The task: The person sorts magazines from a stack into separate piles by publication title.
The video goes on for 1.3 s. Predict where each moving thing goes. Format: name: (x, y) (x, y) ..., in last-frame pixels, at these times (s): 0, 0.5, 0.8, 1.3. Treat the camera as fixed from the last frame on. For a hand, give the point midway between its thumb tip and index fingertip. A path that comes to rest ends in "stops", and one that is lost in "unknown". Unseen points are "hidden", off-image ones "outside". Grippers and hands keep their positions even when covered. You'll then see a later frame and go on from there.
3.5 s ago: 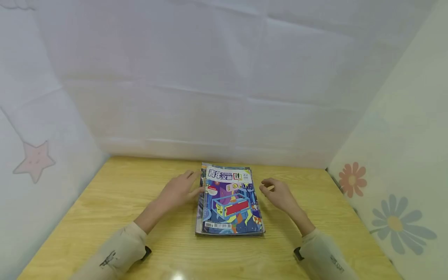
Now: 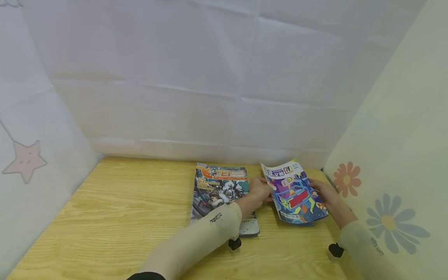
right hand: (303, 180) (305, 185) (305, 189) (297, 185)

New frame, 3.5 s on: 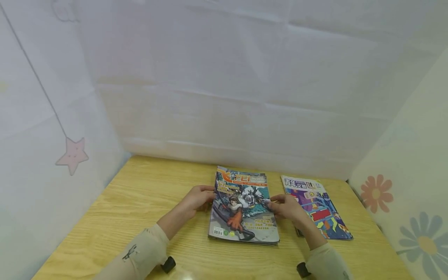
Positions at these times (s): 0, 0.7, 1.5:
left hand: (210, 193) (210, 193) (204, 187)
right hand: (263, 202) (264, 202) (256, 196)

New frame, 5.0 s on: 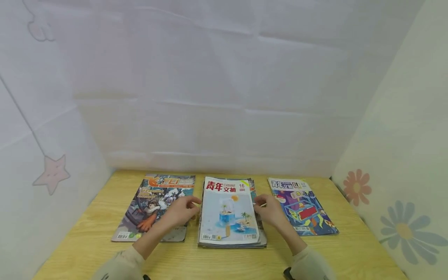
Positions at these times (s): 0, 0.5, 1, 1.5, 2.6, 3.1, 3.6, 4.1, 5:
white and pale blue magazine with red title: (229, 210) (228, 210) (229, 209) (229, 209) (234, 199) (249, 187) (271, 189) (295, 195) (301, 204)
left hand: (195, 205) (197, 208) (198, 210) (200, 207) (205, 196) (219, 188) (241, 191) (266, 200) (276, 206)
right hand: (248, 204) (248, 210) (247, 211) (248, 209) (249, 205) (268, 196) (292, 198) (313, 201) (319, 206)

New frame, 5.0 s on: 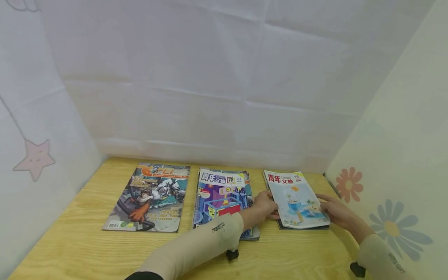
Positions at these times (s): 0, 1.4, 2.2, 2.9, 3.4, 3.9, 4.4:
purple illustrated magazine: (223, 201) (223, 201) (223, 201) (225, 203) (228, 204) (225, 196) (225, 183)
left hand: (270, 201) (236, 201) (196, 194) (193, 197) (200, 193) (195, 192) (194, 184)
right hand: (312, 201) (268, 195) (243, 196) (242, 199) (242, 199) (242, 196) (242, 189)

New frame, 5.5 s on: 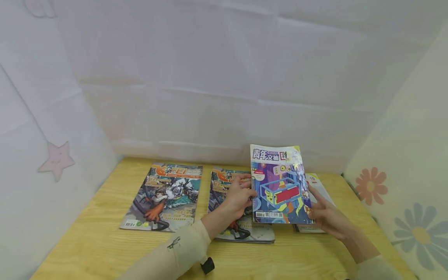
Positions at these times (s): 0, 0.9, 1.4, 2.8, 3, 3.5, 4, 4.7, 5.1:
purple illustrated magazine: (280, 184) (313, 197) (314, 200) stops
left hand: (249, 184) (284, 200) (287, 199) (234, 190) (224, 188) (208, 188) (206, 194) (213, 190) (212, 189)
right hand: (302, 199) (335, 207) (336, 208) (278, 202) (267, 202) (264, 198) stops

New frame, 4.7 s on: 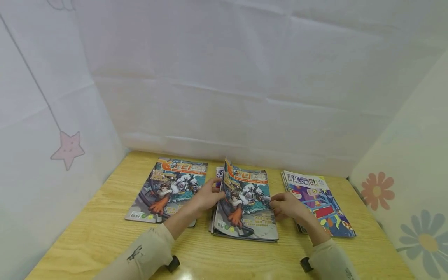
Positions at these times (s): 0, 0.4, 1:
comic magazine with orange title: (246, 201) (246, 197) (243, 189)
left hand: (217, 186) (216, 186) (210, 179)
right hand: (266, 200) (266, 200) (267, 189)

